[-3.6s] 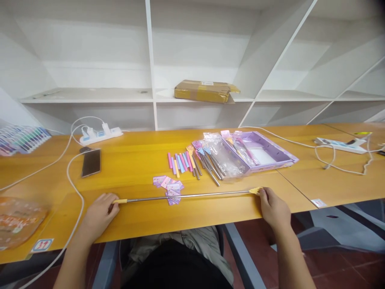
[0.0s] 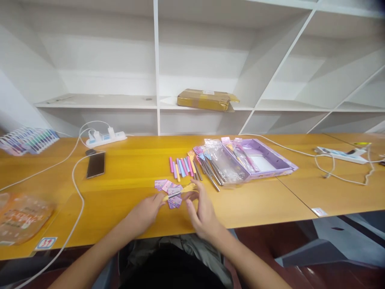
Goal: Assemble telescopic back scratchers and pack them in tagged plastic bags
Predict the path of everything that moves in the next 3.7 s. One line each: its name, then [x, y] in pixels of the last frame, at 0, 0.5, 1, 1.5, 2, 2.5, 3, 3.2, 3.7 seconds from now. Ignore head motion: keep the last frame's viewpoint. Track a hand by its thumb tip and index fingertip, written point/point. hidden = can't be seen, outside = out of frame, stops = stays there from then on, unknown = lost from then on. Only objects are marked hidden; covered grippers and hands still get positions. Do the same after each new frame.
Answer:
yellow telescopic back scratcher: [177, 193] [172, 167] [164, 163] [171, 167] [179, 167] [175, 168] [175, 168] stops
clear plastic bag: hidden [218, 158] [187, 157] [170, 176] [146, 161] [134, 158] [139, 158] [140, 158] [146, 160]
left hand: [162, 201]/[165, 201] [167, 175]/[164, 182] [168, 177]/[171, 180] [176, 190]/[172, 192] [145, 160]/[145, 162] [141, 157]/[140, 162] [143, 157]/[142, 162] [143, 157]/[143, 162] [153, 163]/[151, 165]
right hand: [190, 194]/[190, 178] [219, 162]/[223, 157] [190, 155]/[186, 152] [168, 173]/[166, 174] [183, 170]/[181, 173] [179, 171]/[177, 172] [180, 171]/[178, 172] [179, 172]/[178, 173] [177, 172]/[174, 174]

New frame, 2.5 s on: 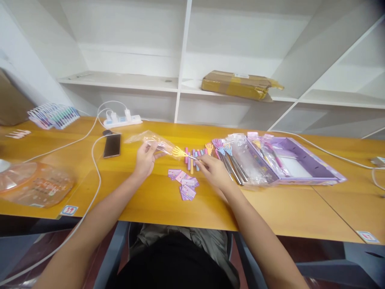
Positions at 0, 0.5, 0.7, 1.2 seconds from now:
clear plastic bag: [150, 142] [155, 143] [156, 143] [163, 145]
left hand: [158, 142]/[156, 147] [159, 142]/[157, 148] [160, 143]/[158, 148] [170, 151]/[167, 152]

